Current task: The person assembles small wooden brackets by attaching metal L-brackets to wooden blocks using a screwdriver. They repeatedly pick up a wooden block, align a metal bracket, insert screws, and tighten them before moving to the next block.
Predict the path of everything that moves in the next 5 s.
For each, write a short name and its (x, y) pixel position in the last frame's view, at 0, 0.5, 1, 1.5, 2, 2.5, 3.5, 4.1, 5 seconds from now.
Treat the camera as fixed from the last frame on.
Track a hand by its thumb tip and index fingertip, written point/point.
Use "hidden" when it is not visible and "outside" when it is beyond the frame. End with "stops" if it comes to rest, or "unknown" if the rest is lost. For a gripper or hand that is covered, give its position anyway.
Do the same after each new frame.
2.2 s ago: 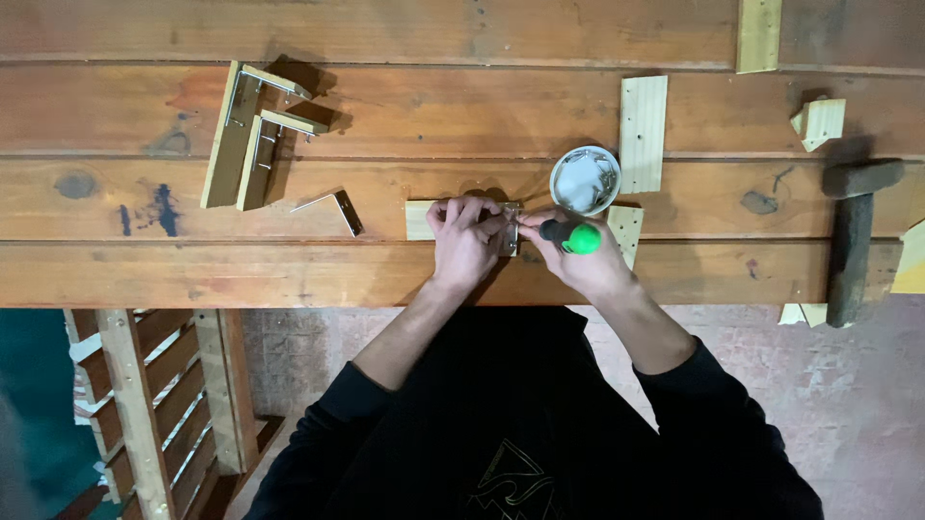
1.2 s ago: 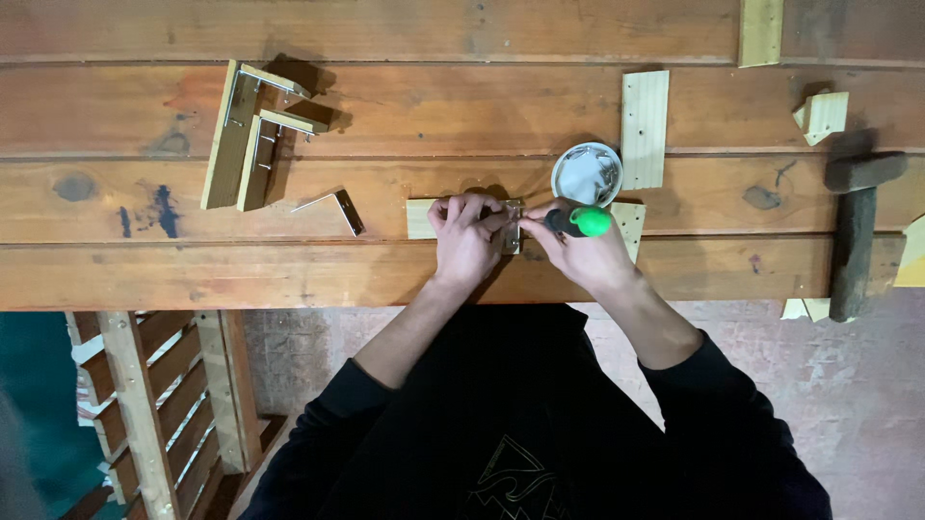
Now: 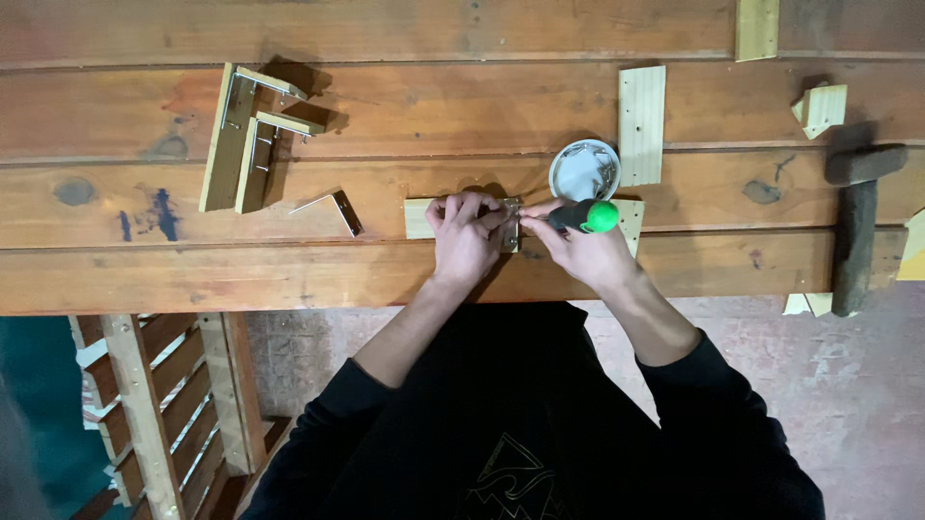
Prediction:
green and black screwdriver: (565, 217) (554, 191) (534, 199) (548, 187) stops
small wooden block with metal L-bracket: (506, 227) (501, 225) (501, 225) (503, 226) (504, 232) (509, 229) (479, 193) (465, 191) (474, 200)
flat rectangular wooden block with holes: (429, 218) (427, 212) (446, 212) (464, 171) (457, 177) (445, 211) (465, 224) (470, 229) (474, 237)
left hand: (509, 225)/(509, 219) (471, 224)/(484, 224) (476, 240)/(436, 205) (483, 224)/(494, 202) (483, 233)/(490, 207) (485, 247)/(485, 218) (461, 261)/(448, 238) (473, 256)/(461, 228) (467, 262)/(456, 240)
right hand: (525, 219)/(527, 213) (544, 242)/(556, 237) (533, 229)/(545, 213) (505, 261)/(517, 235) (508, 260)/(513, 245) (505, 253)/(523, 224) (516, 211)/(492, 200) (491, 202)/(457, 166) (471, 204)/(463, 187)

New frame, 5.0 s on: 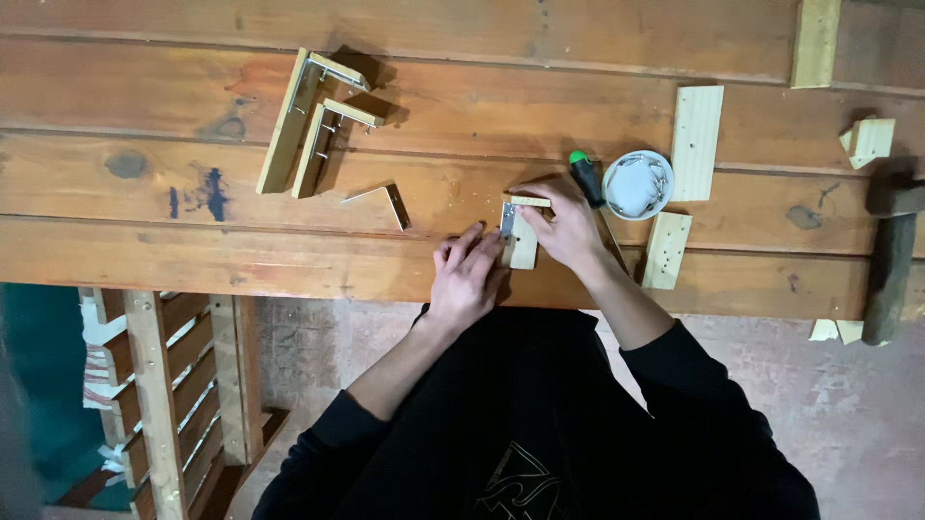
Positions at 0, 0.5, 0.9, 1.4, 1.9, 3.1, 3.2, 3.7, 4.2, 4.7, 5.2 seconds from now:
green and black screwdriver: (596, 202) (596, 202) (596, 202) (596, 202) (596, 202) (596, 202) (596, 202) (596, 202) (643, 204) (602, 265) (588, 280)
small wooden block with metal L-bracket: (525, 204) (543, 210) (541, 213) (531, 216) (522, 224) (545, 214) stops
flat rectangular wooden block with holes: (520, 240) (543, 243) stops
small metal screw: hidden hidden hidden hidden (653, 205) (533, 243) (533, 243) (536, 247) stops
left hand: (510, 264)/(503, 241) (532, 268)/(532, 250) (532, 250)/(528, 241) (526, 247)/(529, 240) (522, 249)/(529, 241) (531, 252)/(531, 244) stops
right hand: (520, 207)/(515, 190) (541, 214)/(534, 197) (537, 213)/(532, 196) (600, 226)/(599, 223) (646, 207)/(658, 203) (543, 248)/(537, 257) (546, 251)/(535, 255) (564, 248)/(567, 240) (607, 250)/(611, 242) (554, 259)/(566, 257) (550, 269)/(552, 267)

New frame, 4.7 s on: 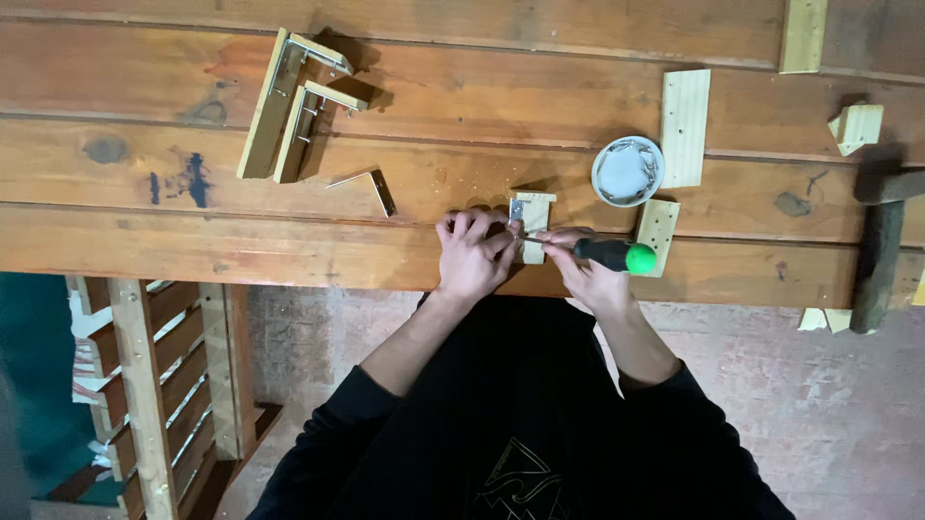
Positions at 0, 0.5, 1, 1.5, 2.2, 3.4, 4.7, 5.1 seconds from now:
green and black screwdriver: (585, 248) (570, 263) (573, 276) (591, 257) (574, 255) (583, 265) stops

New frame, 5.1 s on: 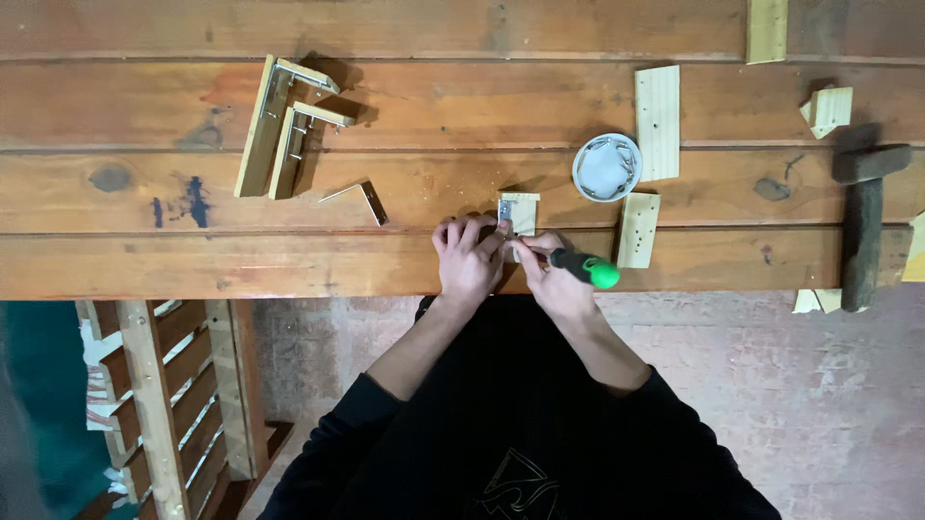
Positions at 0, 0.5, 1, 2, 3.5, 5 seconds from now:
green and black screwdriver: (561, 259) (556, 178) (562, 178) (562, 178) (562, 178) (583, 216)
small metal screw: hidden hidden hidden (565, 210) (517, 213) (520, 206)
left hand: (508, 242)/(507, 231) (509, 238)/(508, 229) (513, 237)/(510, 229) (525, 237)/(520, 218) (511, 215)/(515, 203) (514, 213)/(514, 209)
right hand: (511, 243)/(523, 242) (539, 234)/(542, 225) (551, 243)/(559, 233) (569, 212)/(569, 208) (519, 215)/(525, 217) (539, 213)/(547, 209)

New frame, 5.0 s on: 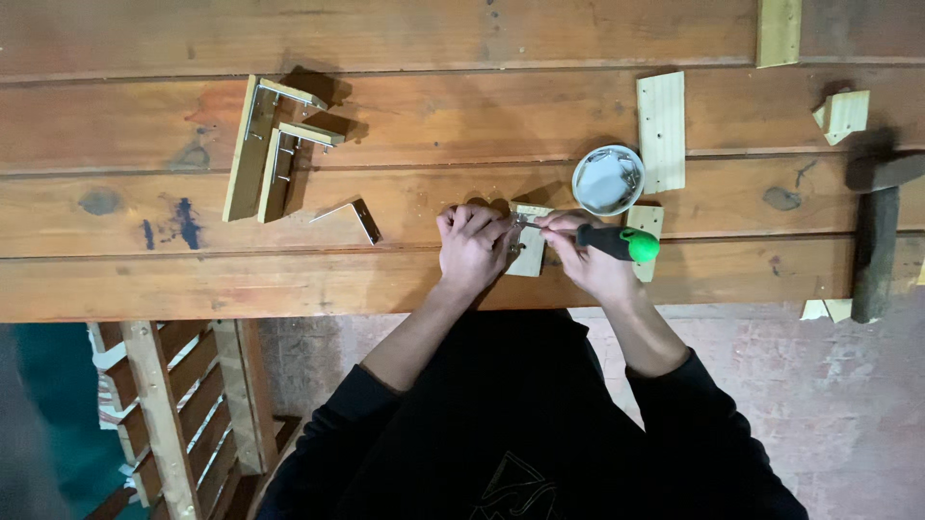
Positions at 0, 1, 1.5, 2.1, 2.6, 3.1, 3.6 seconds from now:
green and black screwdriver: (585, 235) (581, 248) (572, 244) (562, 234) (561, 239) (564, 219) (564, 226)

